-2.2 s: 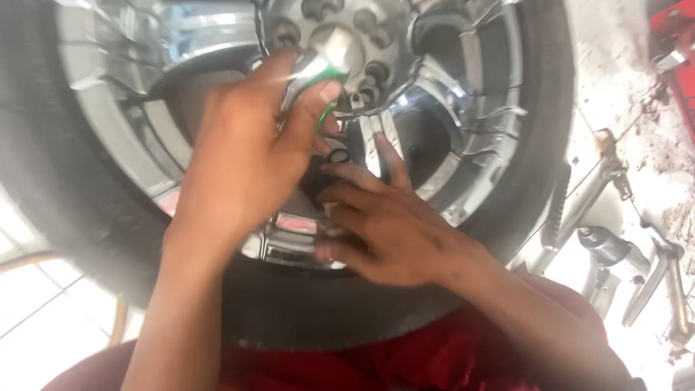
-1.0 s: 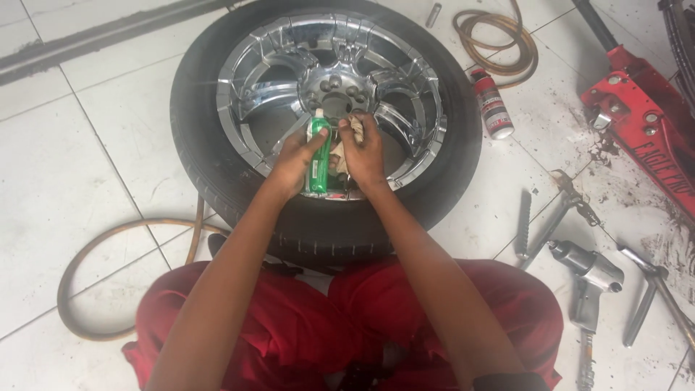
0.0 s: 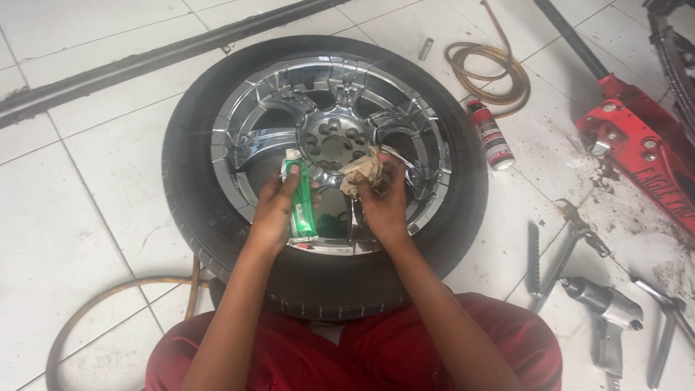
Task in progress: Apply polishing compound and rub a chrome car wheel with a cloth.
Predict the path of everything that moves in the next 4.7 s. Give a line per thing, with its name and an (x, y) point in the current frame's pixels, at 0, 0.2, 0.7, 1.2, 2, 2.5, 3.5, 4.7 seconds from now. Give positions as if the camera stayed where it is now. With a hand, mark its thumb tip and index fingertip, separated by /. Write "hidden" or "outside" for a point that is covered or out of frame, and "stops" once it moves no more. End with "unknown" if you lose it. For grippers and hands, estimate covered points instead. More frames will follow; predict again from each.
green tube of polishing compound: (300, 198) (299, 199) (292, 194) (291, 191) (297, 187) (292, 183) (278, 179) (280, 179)
crumpled beige cloth: (362, 172) (364, 175) (428, 175) (418, 172) (388, 162) (419, 165) (422, 175) (421, 176)
left hand: (293, 168)/(304, 171) (291, 167)/(302, 170) (287, 163)/(293, 165) (288, 163)/(293, 164) (290, 160)/(297, 160) (284, 158)/(288, 158) (256, 149)/(278, 152) (260, 152)/(279, 155)
right hand: (360, 180)/(380, 155) (369, 177)/(379, 160) (431, 175)/(436, 163) (421, 173)/(428, 162) (389, 171)/(402, 148) (435, 164)/(432, 152) (441, 166)/(428, 157) (442, 164)/(428, 159)

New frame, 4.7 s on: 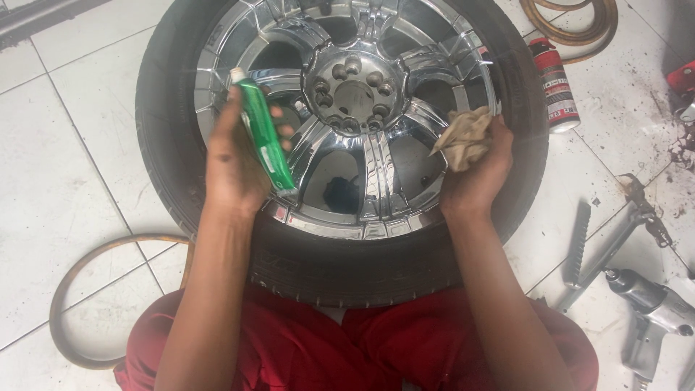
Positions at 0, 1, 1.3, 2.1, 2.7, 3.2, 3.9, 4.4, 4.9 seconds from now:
green tube of polishing compound: (263, 133) (363, 175) (362, 174) (360, 164) (300, 117) stops
crumpled beige cloth: (464, 137) (413, 184) (412, 183) (411, 184) hidden hidden hidden hidden (351, 243)
left hand: (229, 92)/(265, 96) (369, 172)/(372, 164) (368, 172)/(371, 166) (364, 163)/(362, 161) (299, 112)/(307, 95) (300, 111)/(310, 102) stops
right hand: (498, 122)/(477, 112) (383, 171)/(391, 151) (383, 171)/(390, 151) (387, 173)/(396, 144) (346, 213)/(367, 148) (326, 198)/(369, 146) (325, 197)/(352, 141) (332, 201)/(363, 149) (321, 197)/(333, 148)

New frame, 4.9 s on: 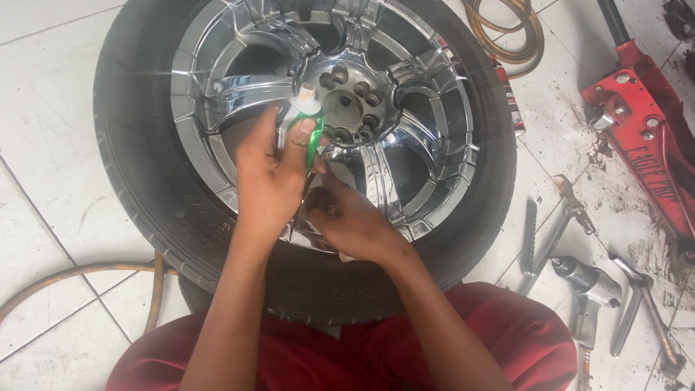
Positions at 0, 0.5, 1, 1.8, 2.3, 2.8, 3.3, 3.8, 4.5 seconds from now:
green tube of polishing compound: (306, 125) (308, 123) (307, 120) (306, 118) (305, 119) (298, 115) (286, 119) (299, 120) (286, 131)
crumpled beige cloth: (345, 256) hidden hidden hidden hidden hidden (348, 144) (328, 161) (336, 160)
left hand: (311, 121)/(316, 111) (310, 122)/(317, 110) (311, 118)/(314, 104) (309, 117)/(315, 106) (310, 117)/(313, 110) (301, 114)/(310, 107) (287, 109)/(293, 101) (300, 112)/(307, 106) (288, 115)/(293, 104)
right hand: (314, 210)/(318, 157) (318, 207)/(341, 156) (322, 214)/(333, 156) (350, 215)/(353, 168) (360, 205)/(348, 149) (343, 194)/(354, 148) (355, 162)/(359, 143) (341, 167)/(333, 153) (339, 171)/(341, 149)

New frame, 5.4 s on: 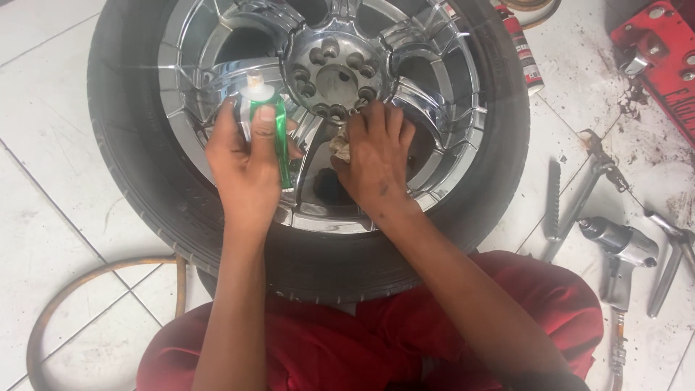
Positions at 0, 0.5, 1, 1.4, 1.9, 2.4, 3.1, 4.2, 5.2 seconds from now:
green tube of polishing compound: (268, 125) (279, 120) (280, 127) (283, 124) (282, 127) (279, 126) (280, 127) (297, 122) (287, 124)
left hand: (267, 107)/(272, 96) (281, 106)/(285, 99) (279, 107)/(281, 102) (285, 106)/(286, 98) (282, 112)/(283, 100) (279, 110)/(281, 100) (280, 112)/(283, 97) (302, 100)/(307, 93) (288, 96)/(291, 90)
right hand: (341, 159)/(348, 127) (334, 153)/(335, 134) (338, 156)/(356, 110) (338, 163)/(337, 136) (334, 165)/(332, 146) (338, 160)/(341, 140) (338, 154)/(341, 131) (337, 158)/(330, 136) (334, 160)/(327, 134)

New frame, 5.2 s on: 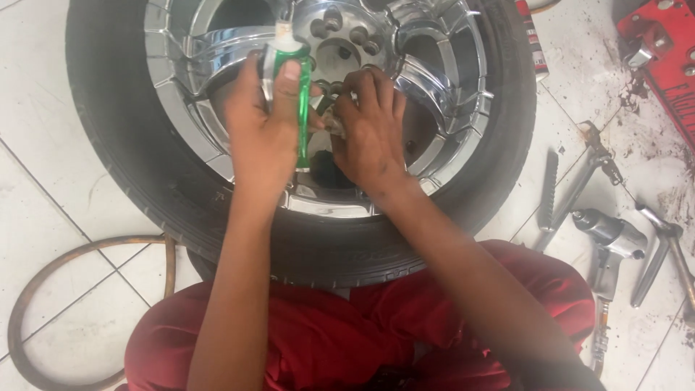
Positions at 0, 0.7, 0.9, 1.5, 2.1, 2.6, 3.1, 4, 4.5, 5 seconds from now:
crumpled beige cloth: (335, 123) (325, 137) (337, 103) (337, 110) (325, 129) (326, 122) (304, 181) (307, 160) (323, 116) (315, 158)
left hand: (294, 56)/(296, 51) (299, 59)/(296, 50) (293, 65)/(300, 62) (291, 58)/(295, 56) (284, 60)/(288, 56) (283, 56)/(285, 54) (279, 60)/(284, 59) (286, 59)/(285, 51) stops
right hand: (340, 134)/(333, 105) (329, 147)/(314, 121) (341, 120)/(333, 102) (340, 131)/(327, 104) (317, 133)/(326, 109) (313, 129)/(317, 112) (296, 178)/(294, 145) (305, 168)/(296, 132) (319, 128)/(328, 108) (310, 182)/(310, 135)

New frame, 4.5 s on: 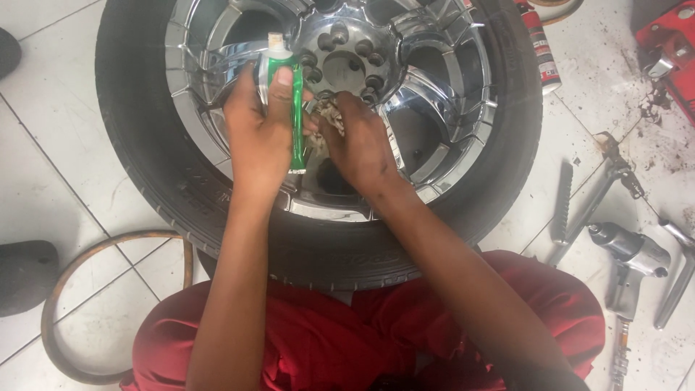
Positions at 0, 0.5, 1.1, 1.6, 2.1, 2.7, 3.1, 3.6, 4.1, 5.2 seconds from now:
green tube of polishing compound: (287, 100) (288, 99) (286, 98) (290, 102) (296, 104) (296, 105) (314, 108) (278, 106) (284, 108) (287, 112)
crumpled beige cloth: (326, 122) (317, 161) (315, 168) (320, 153) (332, 132) (355, 106) (364, 91) (345, 108) (340, 116) (349, 100)
left hand: (286, 70)/(289, 66) (287, 67)/(291, 65) (285, 68)/(289, 63) (290, 69)/(295, 68) (294, 72)/(299, 70) (297, 71)/(299, 62) (321, 70)/(328, 73) (268, 57)/(286, 68) (280, 61)/(296, 70) (282, 69)/(298, 78)
right hand: (323, 133)/(330, 114) (313, 184)/(313, 140) (313, 186)/(308, 148) (315, 173)/(313, 137) (325, 145)/(327, 116) (365, 111)/(361, 88) (378, 96)/(370, 53) (346, 125)/(350, 89) (345, 140)/(351, 98) (355, 116)/(362, 97)

